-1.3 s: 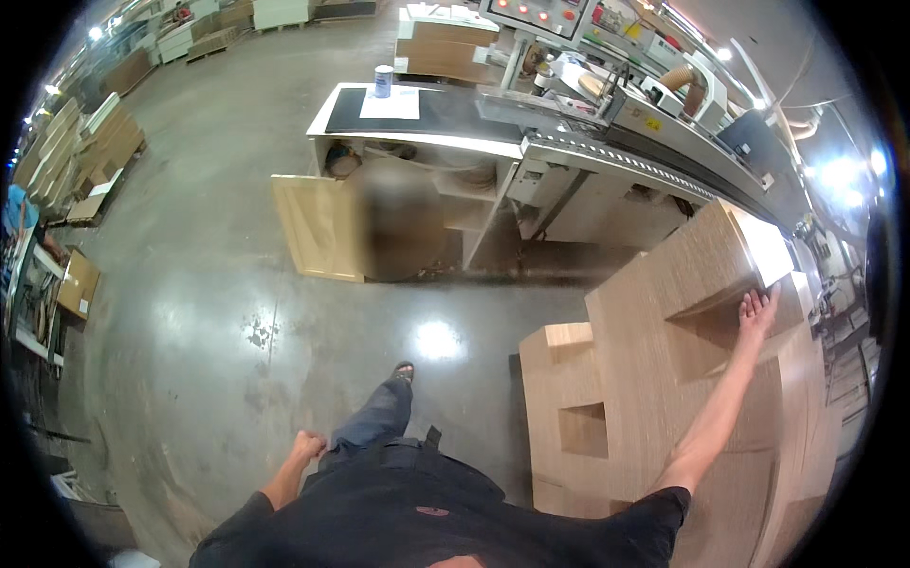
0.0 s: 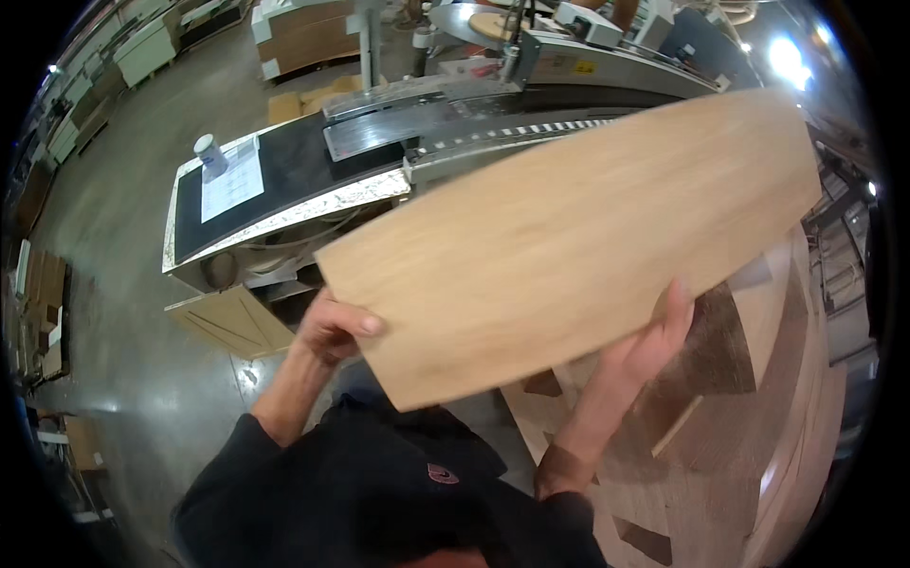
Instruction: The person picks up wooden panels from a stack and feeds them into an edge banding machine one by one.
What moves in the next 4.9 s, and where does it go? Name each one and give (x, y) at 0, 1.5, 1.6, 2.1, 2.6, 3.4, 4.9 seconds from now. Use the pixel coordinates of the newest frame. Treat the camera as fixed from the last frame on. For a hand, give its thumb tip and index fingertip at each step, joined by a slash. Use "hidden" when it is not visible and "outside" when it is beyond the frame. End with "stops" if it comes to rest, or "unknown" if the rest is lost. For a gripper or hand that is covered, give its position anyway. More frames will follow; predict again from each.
light wooden panel: (569, 248) (365, 167) (364, 167) (367, 160) (395, 151) (461, 128) (586, 70)
light wooden panel: (764, 305) (764, 305) (764, 305) (764, 305) (764, 305) (764, 305) (651, 212)
left hand: (374, 320)/(400, 262) (255, 181)/(256, 187) (255, 182)/(255, 187) (260, 234)/(243, 198) (285, 224)/(273, 191) (370, 164)/(365, 140) (572, 132)/(593, 131)
right hand: (674, 280)/(673, 251) (398, 179)/(438, 149) (393, 177)/(436, 148) (394, 179)/(436, 148) (422, 167)/(460, 138) (488, 161)/(512, 147) (690, 287)/(695, 274)

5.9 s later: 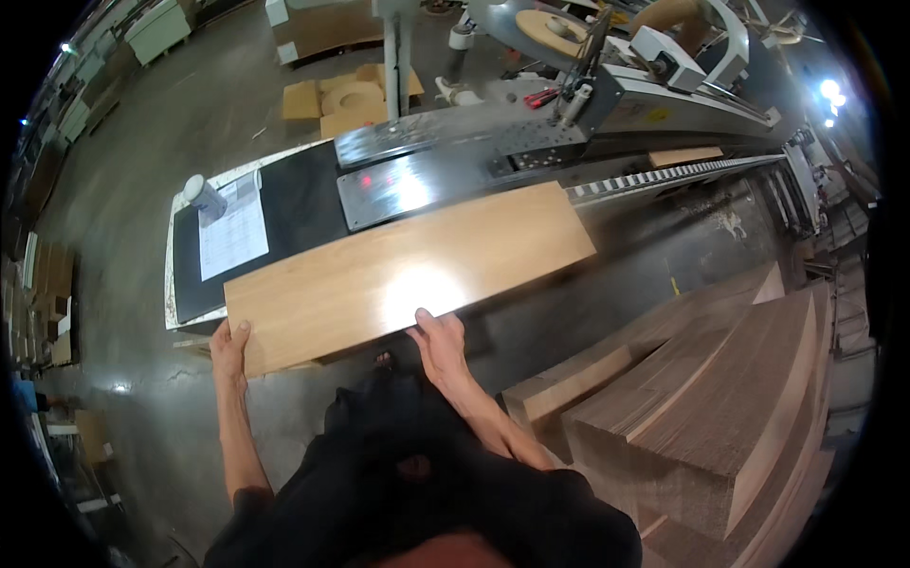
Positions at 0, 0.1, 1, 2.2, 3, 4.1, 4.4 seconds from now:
light wooden panel: (412, 270) (399, 266) (366, 210) (373, 207) (395, 200) (487, 175) (526, 172)
left hand: (248, 322)/(249, 313) (237, 317)/(239, 308) (215, 263)/(211, 254) (233, 307)/(213, 270) (250, 306)/(234, 266) (375, 239)/(362, 203) (433, 211)/(429, 181)
right hand: (422, 310)/(424, 302) (407, 302)/(407, 298) (393, 245)/(453, 224) (390, 247)/(454, 223) (416, 238)/(479, 214) (538, 202)/(576, 189) (555, 276)/(584, 258)

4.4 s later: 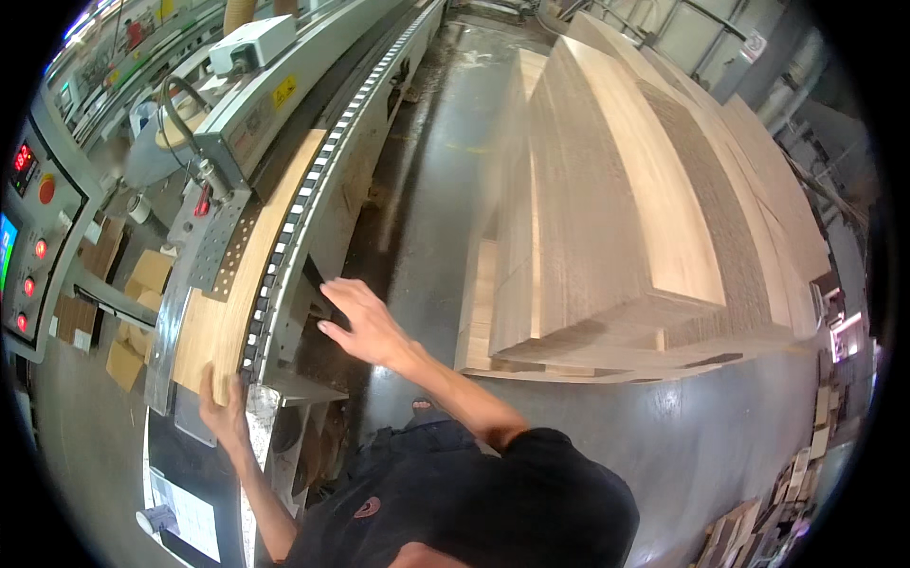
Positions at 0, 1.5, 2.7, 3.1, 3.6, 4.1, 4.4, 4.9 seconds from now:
light wooden panel: (245, 270) (268, 108) (268, 108) (268, 108) (268, 108) (268, 108) (268, 108) hidden
light wooden panel: (651, 170) (416, 246) (241, 447) (217, 430) (203, 424) stops
left hand: (229, 380)/(204, 368) (303, 365)/(295, 315) (246, 559)/(242, 553) (233, 549)/(228, 543) (208, 541)/(198, 539) (255, 550)/(217, 546) stops
right hand: (325, 328)/(327, 288) (505, 265)/(542, 230) (280, 407)/(272, 404) (260, 418)/(258, 390) (243, 434)/(243, 378) (243, 430)/(247, 371) stops

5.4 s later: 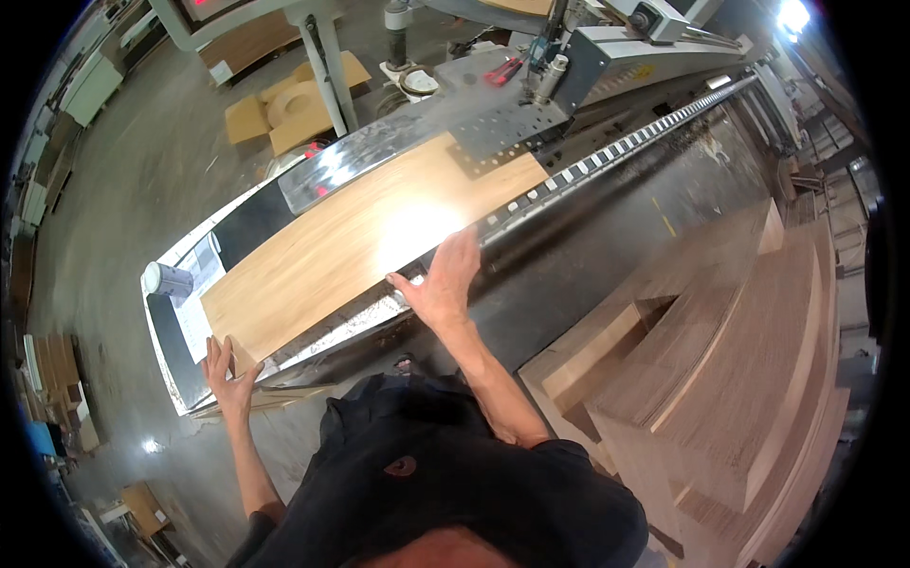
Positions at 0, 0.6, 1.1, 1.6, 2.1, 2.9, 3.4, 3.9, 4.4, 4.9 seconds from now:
light wooden panel: (367, 241) (389, 219) (455, 169) (703, 132) stops
light wooden panel: (801, 383) (801, 383) (801, 383) (801, 383) (801, 383) (784, 381) (646, 355) (422, 323) (338, 283) (337, 268)
left hand: (257, 370)/(226, 338) (339, 314)/(300, 287) (410, 253)/(371, 223) (548, 302)/(548, 277) (707, 406)/(719, 384) (732, 415)/(738, 389) (421, 353)/(461, 303) (257, 368)/(260, 354) (216, 348)/(218, 339) (208, 323)/(203, 315)
right hand: (393, 277)/(457, 232) (490, 214)/(525, 177) (536, 172)/(569, 151) (581, 320)/(598, 295) (757, 492)/(774, 496) (713, 487)/(725, 483) (714, 352)/(708, 329) (448, 332)/(452, 309) (368, 309)/(370, 310) (381, 276)/(440, 233)

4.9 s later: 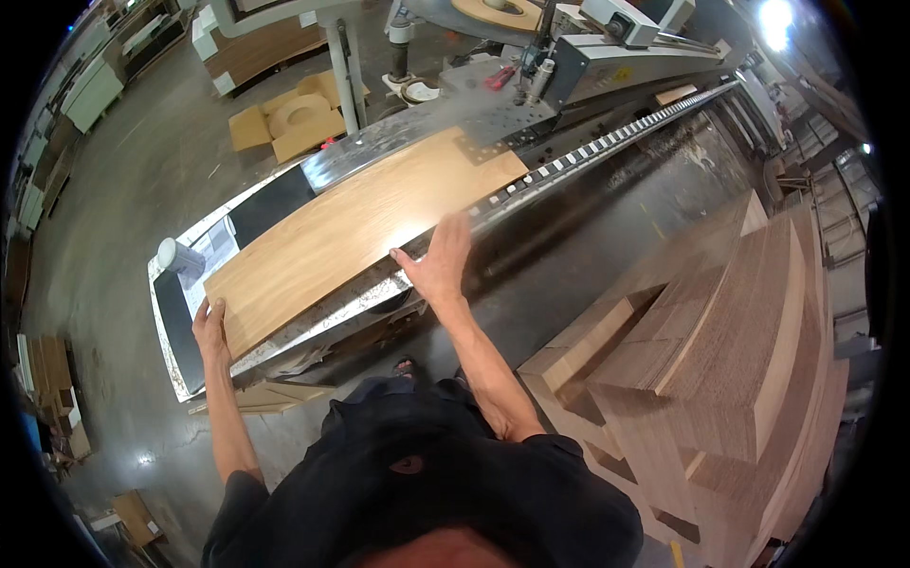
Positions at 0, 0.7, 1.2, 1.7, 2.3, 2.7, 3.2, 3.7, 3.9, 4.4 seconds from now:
light wooden panel: (363, 234) (372, 224) (395, 211) (438, 179) (488, 161) (687, 93) stops
light wooden panel: (789, 334) (789, 334) (789, 334) (789, 334) (789, 334) (789, 334) (777, 351) (765, 338) (754, 289) (664, 235)
left hand: (222, 300)/(216, 296) (249, 354)/(222, 323) (261, 350)/(236, 320) (291, 317)/(275, 286) (370, 229)/(357, 203) (615, 289)/(624, 266) (711, 358)/(721, 338) (742, 367)/(746, 352) (722, 335)/(723, 317) (500, 266)/(515, 235)
right hand: (397, 253)/(451, 214) (392, 257)/(447, 217) (410, 249)/(465, 208) (459, 213)/(511, 175) (519, 212)/(546, 188) (745, 385)/(762, 383) (762, 429)/(756, 438) (738, 424)/(743, 430) (711, 394)/(730, 392) (738, 333)/(728, 305)

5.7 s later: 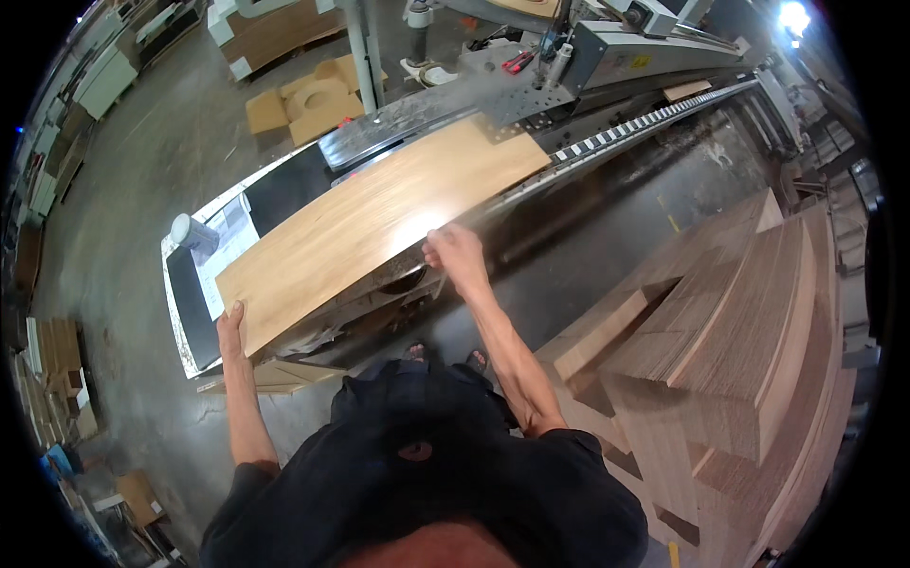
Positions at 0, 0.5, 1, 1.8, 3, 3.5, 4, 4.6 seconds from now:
light wooden panel: (377, 220) (373, 210) (378, 208) (395, 192) (521, 160) (594, 140) stops
light wooden panel: (793, 334) (793, 334) (793, 334) (793, 334) (793, 334) (793, 334) (784, 336) (692, 279)
left hand: (238, 303)/(240, 295) (229, 291)/(221, 280) (254, 339)/(221, 308) (261, 346)/(237, 310) (447, 219)/(431, 192) (646, 324)/(652, 303) (736, 395)/(740, 367) (616, 313)/(626, 274)
right hand: (433, 232)/(432, 240) (419, 230)/(471, 196) (410, 235)/(462, 198) (423, 221)/(473, 188) (561, 208)/(574, 197) (737, 394)/(760, 387) (760, 436)/(766, 440) (724, 367)/(725, 345)

